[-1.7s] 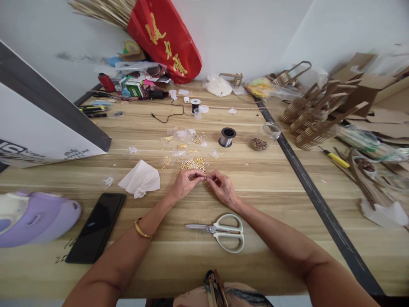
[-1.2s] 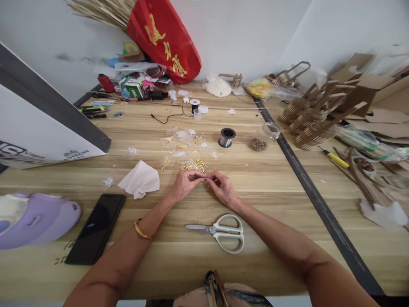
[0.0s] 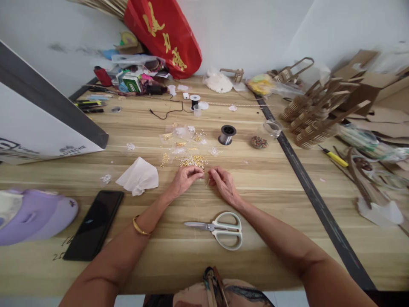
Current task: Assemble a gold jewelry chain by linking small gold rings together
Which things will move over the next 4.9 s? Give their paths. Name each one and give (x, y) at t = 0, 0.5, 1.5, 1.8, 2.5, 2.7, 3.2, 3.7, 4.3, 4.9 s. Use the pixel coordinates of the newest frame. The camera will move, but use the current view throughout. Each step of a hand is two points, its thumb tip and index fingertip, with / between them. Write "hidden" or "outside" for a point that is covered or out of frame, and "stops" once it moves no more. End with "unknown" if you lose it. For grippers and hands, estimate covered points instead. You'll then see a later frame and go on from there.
left hand: (204, 175)/(204, 176) (203, 174)/(203, 174) (198, 168)/(197, 168) (198, 168)/(197, 168) (200, 169)/(199, 169) (200, 169)/(199, 169) (198, 167)/(197, 167) (199, 168)/(197, 168) (204, 173)/(202, 173) (203, 179)/(204, 180)
right hand: (212, 171)/(209, 176) (215, 169)/(207, 175) (208, 179)/(202, 174) (207, 179)/(201, 176) (208, 177)/(203, 175) (210, 175)/(204, 175) (210, 176)/(205, 174) (207, 181)/(203, 179) (207, 179)/(203, 177) (210, 178)/(205, 175)

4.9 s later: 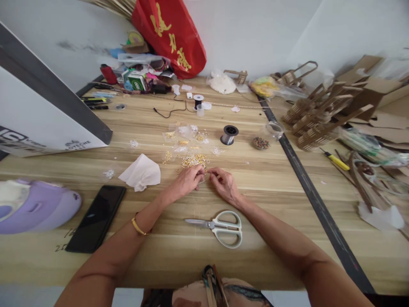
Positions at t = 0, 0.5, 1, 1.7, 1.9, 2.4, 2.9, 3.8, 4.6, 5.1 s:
left hand: (205, 177)/(206, 178) (204, 179)/(207, 180) (204, 176)/(207, 177) (206, 178)/(208, 179) (206, 177)/(209, 178) (207, 178)/(208, 178) (206, 176)/(207, 176) (208, 182)/(209, 185) (202, 184)/(204, 184) (200, 184)/(201, 187)
right hand: (212, 177)/(207, 173) (213, 176)/(208, 173) (216, 170)/(213, 177) (217, 173)/(215, 173) (213, 176)/(211, 171) (208, 180)/(208, 178) (212, 176)/(212, 177) (213, 171)/(216, 174) (214, 173)/(214, 174) (212, 176)/(211, 177)

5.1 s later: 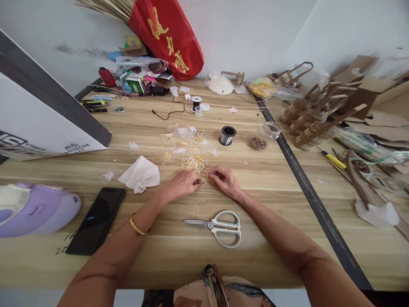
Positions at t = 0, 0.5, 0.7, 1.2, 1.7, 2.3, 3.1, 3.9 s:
left hand: (199, 185)/(200, 188) (200, 182)/(201, 183) (201, 179)/(201, 181) (200, 182)/(201, 183) (203, 178)/(201, 180) (202, 178)/(200, 179) (208, 183)/(207, 184) (206, 177)/(203, 178)

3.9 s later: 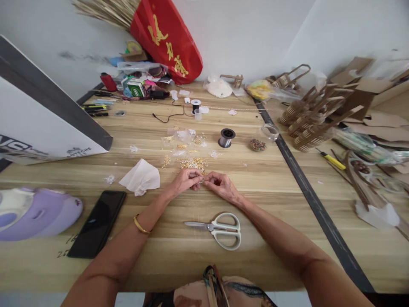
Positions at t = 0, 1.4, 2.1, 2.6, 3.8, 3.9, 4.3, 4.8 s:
small gold chain piece: (203, 179) (208, 176) (207, 177) (204, 175) (207, 178) (207, 178) (208, 179) (218, 169)
left hand: (206, 179)/(203, 181) (205, 184)/(206, 183) (208, 182)/(208, 182) (205, 174)/(203, 182) (209, 179)/(207, 183) (209, 180)/(207, 183) (204, 183)/(206, 185) (209, 186)/(206, 190)
right hand: (205, 183)/(206, 184) (212, 172)/(213, 175) (209, 175)/(208, 177) (207, 180)/(207, 182) (208, 183)/(207, 182) (208, 182)/(208, 182) (210, 179)/(211, 181) (219, 167)/(218, 168)

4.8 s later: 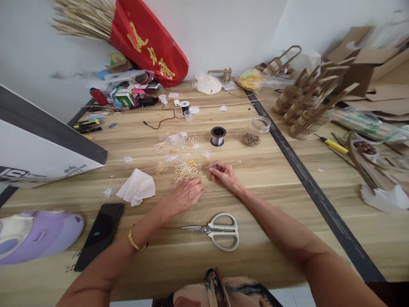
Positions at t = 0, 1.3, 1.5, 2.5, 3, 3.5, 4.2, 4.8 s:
small gold chain piece: (208, 171) (209, 169) (208, 169) (198, 179) stops
left hand: (201, 189)/(199, 193) (201, 168)/(201, 168) (198, 169)/(198, 167) (196, 179)/(194, 178) stops
right hand: (209, 169)/(209, 170) (209, 168)/(210, 170) (208, 168)/(209, 171) (199, 181)/(201, 183) stops

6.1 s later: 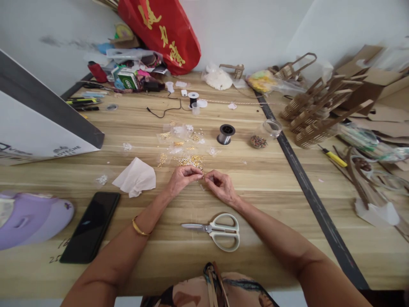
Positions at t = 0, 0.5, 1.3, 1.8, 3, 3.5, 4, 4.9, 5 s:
left hand: (204, 177)/(202, 175) (204, 178)/(202, 177) (203, 179)/(202, 175) (203, 178)/(202, 176) (196, 169)/(195, 171) (199, 170)/(197, 173) (201, 173)/(200, 175) (204, 175)/(202, 177) (204, 175)/(202, 177)
right hand: (205, 180)/(205, 181) (205, 180)/(205, 182) (205, 179)/(205, 181) (205, 180)/(204, 181) (208, 177)/(207, 173) (208, 177)/(206, 178) (208, 176)/(206, 171) (206, 179)/(204, 177) (206, 179)/(204, 178)

